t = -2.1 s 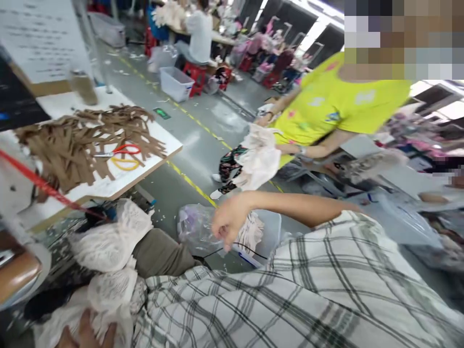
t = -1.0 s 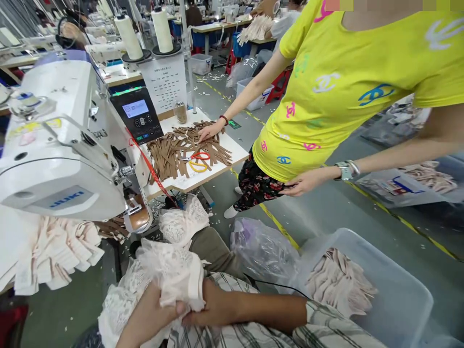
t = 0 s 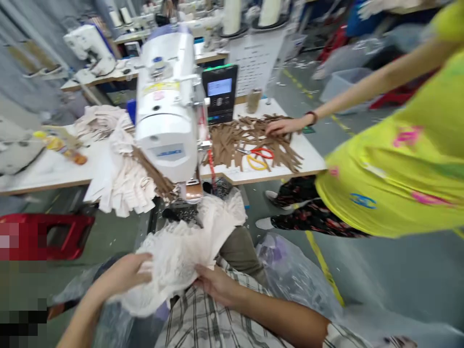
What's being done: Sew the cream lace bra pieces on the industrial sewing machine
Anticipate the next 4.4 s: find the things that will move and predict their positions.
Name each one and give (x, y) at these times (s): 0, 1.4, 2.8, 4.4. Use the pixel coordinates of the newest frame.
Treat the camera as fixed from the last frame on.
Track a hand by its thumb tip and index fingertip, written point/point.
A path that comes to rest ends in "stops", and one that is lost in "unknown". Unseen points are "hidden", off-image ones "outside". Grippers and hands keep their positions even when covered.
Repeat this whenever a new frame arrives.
bundle of cream lace bras: (176, 261) (168, 253) stops
cream lace bra: hidden (211, 245) (200, 204) (194, 200)
left hand: (147, 271)/(148, 263) (192, 224)/(182, 238) (177, 190)/(170, 198) (184, 193)/(168, 202)
right hand: (196, 264)/(190, 262) (222, 249)/(224, 251) (205, 220)/(199, 215) (198, 190)/(205, 196)

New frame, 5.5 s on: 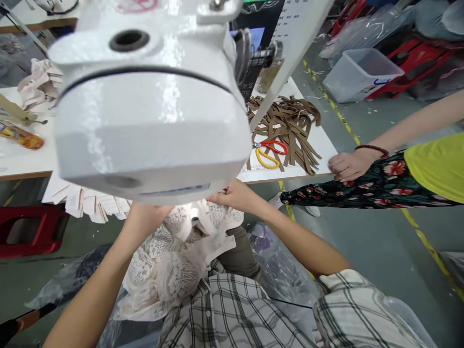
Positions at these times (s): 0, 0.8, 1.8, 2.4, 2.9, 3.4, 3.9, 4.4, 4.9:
cream lace bra: (199, 218) (209, 209) (194, 222) (198, 219) (201, 217) (229, 215) (219, 218) stops
cream lace bra: hidden hidden hidden hidden hidden hidden (184, 282) (182, 284) (178, 327)
right hand: (206, 197)/(207, 195) (237, 200)/(233, 198) (196, 201)/(210, 208) (209, 202)/(223, 210) (223, 208)/(230, 218) (262, 206)/(264, 211) (205, 229)/(207, 210) (179, 291)/(171, 284) outside

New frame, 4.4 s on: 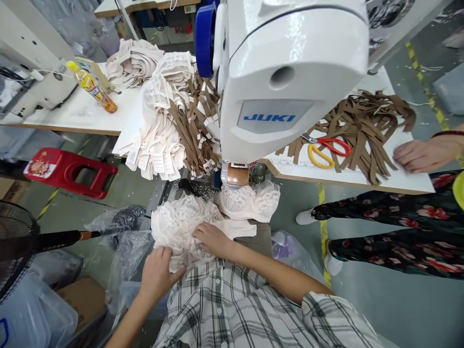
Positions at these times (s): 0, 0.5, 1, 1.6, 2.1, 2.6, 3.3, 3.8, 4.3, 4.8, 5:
cream lace bra: (203, 242) (208, 252) (248, 246) (239, 199) (237, 196) (235, 195) (243, 195) (224, 254) (220, 243) stops
left hand: (181, 260)/(174, 256) (190, 237)/(192, 231) (252, 224)/(238, 231) (229, 168)/(213, 178) (222, 169)/(204, 172) (220, 164)/(214, 169) (281, 249)/(301, 221) (220, 243)/(205, 242) (198, 230)/(197, 231) (193, 221)/(199, 221) unknown
right hand: (200, 245)/(194, 238) (209, 289)/(223, 277) (271, 246)/(268, 223) (248, 169)/(252, 178) (245, 168)/(243, 166) (255, 204)/(251, 211) unknown

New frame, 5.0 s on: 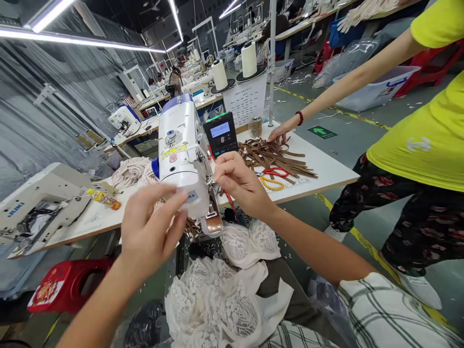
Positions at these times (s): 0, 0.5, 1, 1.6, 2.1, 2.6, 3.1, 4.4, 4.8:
thread snips on a red cord: hidden hidden hidden hidden (318, 247) (282, 242) (232, 235) (218, 219) (273, 226)
left hand: (183, 213)/(188, 199) (238, 261)/(243, 254) (234, 241)/(244, 228) (214, 232)/(217, 230) (214, 229)/(217, 225) (215, 229)/(217, 228) (213, 229)/(214, 229) (207, 220)/(207, 221) (223, 235)/(224, 232)
right hand: (220, 179)/(215, 184) (244, 224)/(235, 224) (220, 196)/(223, 204) (251, 197)/(246, 199) (316, 225)/(313, 224) unknown

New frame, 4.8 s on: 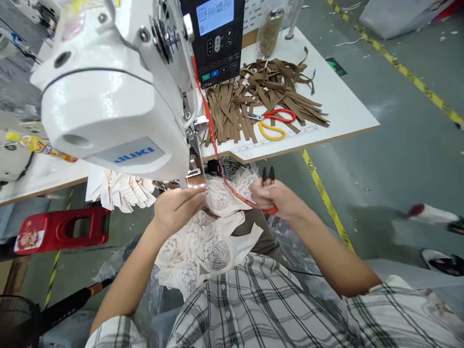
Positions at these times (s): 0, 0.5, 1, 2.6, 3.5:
thread snips on a red cord: (268, 189) (215, 209) (243, 178) (203, 176) hidden
left hand: (202, 200)/(205, 197) (201, 192)/(203, 196) (187, 181)/(190, 192) (191, 178)/(185, 185) (180, 280)/(178, 271)
right hand: (250, 193)/(259, 198) (213, 193)/(214, 209) (239, 182)/(239, 177) (199, 176)/(188, 178) (220, 92)/(218, 89)

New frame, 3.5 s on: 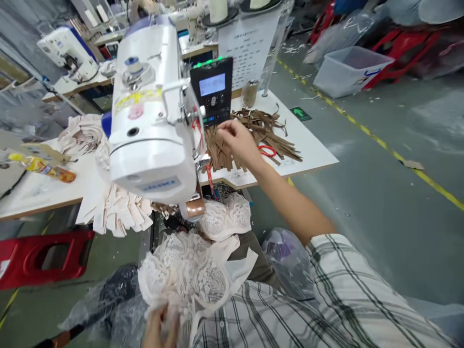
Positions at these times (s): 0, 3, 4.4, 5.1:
cream lace bra: (212, 280) (221, 287) (210, 227) (207, 225)
left hand: (177, 312)/(175, 301) (211, 268)/(213, 271) (182, 208)/(178, 217) (178, 208)/(166, 218)
right hand: (221, 133)/(219, 130) (246, 329)/(243, 300) (198, 200)/(212, 209) (216, 238)/(213, 238)

